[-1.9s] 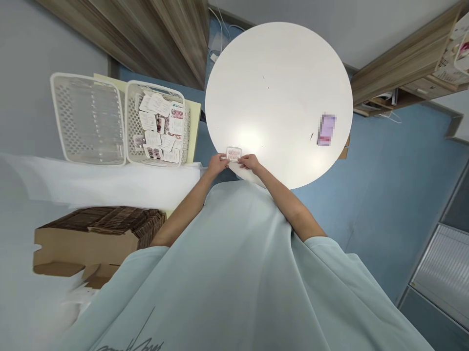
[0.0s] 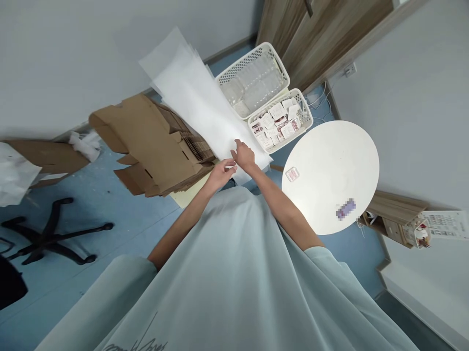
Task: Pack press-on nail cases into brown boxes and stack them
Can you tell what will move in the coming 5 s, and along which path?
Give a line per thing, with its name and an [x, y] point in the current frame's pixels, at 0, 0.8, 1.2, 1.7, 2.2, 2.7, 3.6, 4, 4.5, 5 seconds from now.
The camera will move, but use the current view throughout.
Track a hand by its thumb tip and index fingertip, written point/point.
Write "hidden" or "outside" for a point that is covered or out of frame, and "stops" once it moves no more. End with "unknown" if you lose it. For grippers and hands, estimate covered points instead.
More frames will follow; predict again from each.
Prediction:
small clear press-on nail case: [292, 175] [292, 175] [292, 175] [292, 175] [292, 175] [292, 175] [294, 177] [307, 196] [304, 197] [300, 195]
white foam wrapping sheet: [205, 105] [200, 103] [229, 122] [317, 178] [332, 189] [317, 182] [312, 181] [315, 183] [318, 185] [313, 176]
left hand: [238, 168]/[237, 162] [230, 161]/[229, 156] [257, 157]/[255, 159] [332, 177]/[325, 179] [342, 207]/[335, 202] [318, 187]/[314, 184] [288, 182]/[292, 173] [299, 199]/[306, 192] [296, 198]/[303, 193] [301, 191]/[299, 188]
right hand: [232, 150]/[234, 143] [240, 146]/[240, 148] [292, 159]/[289, 163] [340, 204]/[333, 203] [348, 212]/[337, 205] [326, 201]/[326, 200] [322, 198]/[321, 198] [313, 209]/[312, 209] [311, 212]/[308, 212] [300, 199]/[296, 199]

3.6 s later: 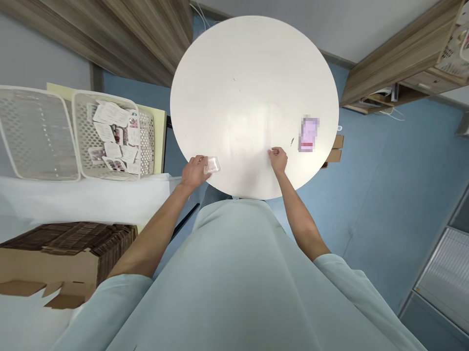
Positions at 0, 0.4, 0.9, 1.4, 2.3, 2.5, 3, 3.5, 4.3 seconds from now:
small clear press-on nail case: [212, 165] [245, 169] [246, 170] [238, 174] hidden hidden hidden hidden hidden
left hand: [211, 174]/[211, 160] [241, 178]/[245, 163] [242, 178]/[246, 164] [235, 169]/[236, 165] [235, 172]/[236, 173] [236, 171]/[236, 172] [252, 187]/[251, 169] [239, 185]/[249, 171] [238, 165]/[235, 166]
right hand: [270, 151]/[271, 150] [271, 169]/[272, 169] [267, 178]/[265, 179] [242, 177]/[241, 180] [250, 171]/[252, 171] [248, 171]/[250, 172] [248, 171]/[251, 174] [252, 172]/[252, 173] [248, 163]/[249, 162]

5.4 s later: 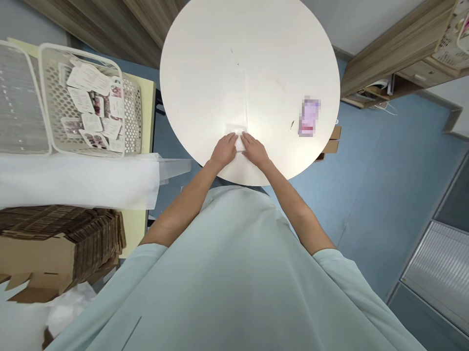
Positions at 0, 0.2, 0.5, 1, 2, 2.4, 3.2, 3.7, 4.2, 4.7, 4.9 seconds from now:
white foam wrapping sheet: [237, 122] [238, 134] [237, 136] [237, 128] [238, 141] [238, 136] [239, 148] [239, 145] stops
left hand: [236, 147]/[239, 136] [240, 162]/[239, 145] [239, 161]/[236, 151] [234, 145]/[229, 141] [234, 158]/[234, 151] [232, 147]/[230, 148] [237, 165]/[240, 148] [236, 154]/[234, 152] [235, 147]/[231, 148] [233, 150]/[229, 139] [231, 149]/[228, 143]
right hand: [243, 151]/[238, 136] [242, 160]/[240, 146] [244, 160]/[244, 152] [248, 144]/[248, 139] [245, 158]/[244, 151] [245, 141]/[247, 141] [243, 164]/[241, 149] [245, 153]/[244, 152] [246, 141]/[239, 137] [242, 155]/[246, 152] [240, 155]/[244, 150]

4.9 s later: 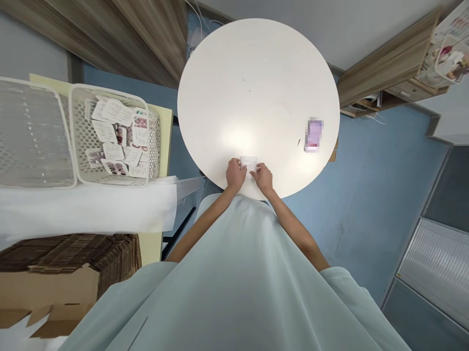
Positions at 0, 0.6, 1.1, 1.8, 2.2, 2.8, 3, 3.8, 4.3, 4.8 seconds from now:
white foam wrapping sheet: [248, 163] [204, 152] stops
brown cardboard folding box: [48, 294] [48, 294] [48, 294] [48, 294] [48, 294] [43, 287] [41, 288] outside outside [229, 177]
left hand: [243, 167]/[241, 161] [199, 154]/[202, 152] [191, 199]/[192, 188] [138, 255]/[133, 241] [98, 281]/[92, 271] [88, 278]/[106, 267] [91, 277]/[106, 265] outside outside/[31, 350] [237, 203]/[251, 196]
right hand: [252, 172]/[255, 167] [210, 159]/[212, 154] [226, 181]/[227, 179] [190, 217]/[191, 210] [140, 268]/[144, 255] [112, 290]/[96, 275] [118, 282]/[115, 270] [106, 290]/[113, 278] outside/[40, 340] [266, 189]/[268, 193]

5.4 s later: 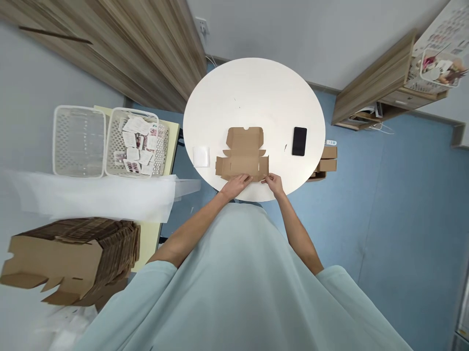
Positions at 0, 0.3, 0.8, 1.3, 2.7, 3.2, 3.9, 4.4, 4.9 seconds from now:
left hand: [243, 183]/[252, 180] [243, 185]/[253, 182] [233, 178]/[243, 175] [229, 179]/[238, 175] [229, 171]/[228, 162] [228, 170]/[228, 168] [237, 170]/[234, 172] stops
right hand: [261, 172]/[264, 178] [265, 177]/[265, 179] [294, 143]/[291, 139] [292, 140]/[290, 137] [252, 179]/[254, 151] [252, 178]/[254, 153] [250, 181]/[253, 155] [248, 180]/[254, 155] [248, 177]/[254, 153]

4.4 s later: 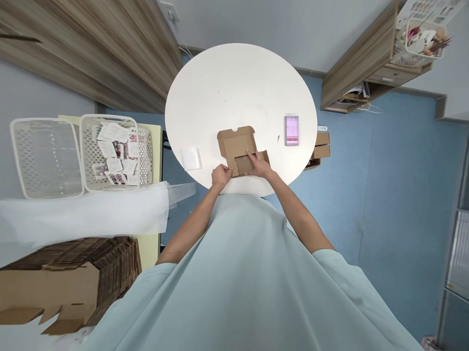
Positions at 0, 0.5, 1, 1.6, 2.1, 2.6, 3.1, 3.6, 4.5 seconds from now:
white foam wrapping sheet: [191, 159] [191, 159] [191, 159] [191, 159] [191, 159] [190, 158] [204, 159] [236, 165] [242, 167]
left hand: [231, 170]/[229, 170] [229, 171]/[229, 171] [227, 170]/[227, 170] [226, 170]/[227, 170] [229, 169]/[228, 171] [196, 162]/[183, 161] [202, 164]/[195, 159] [231, 167]/[233, 160] [235, 165]/[236, 160]
right hand: [244, 176]/[247, 150] [244, 173]/[247, 148] [266, 166]/[265, 168] [257, 166]/[257, 170] [256, 166]/[257, 169] [258, 164]/[261, 170] [253, 161]/[254, 165] [244, 162]/[242, 157] [251, 164]/[249, 167]

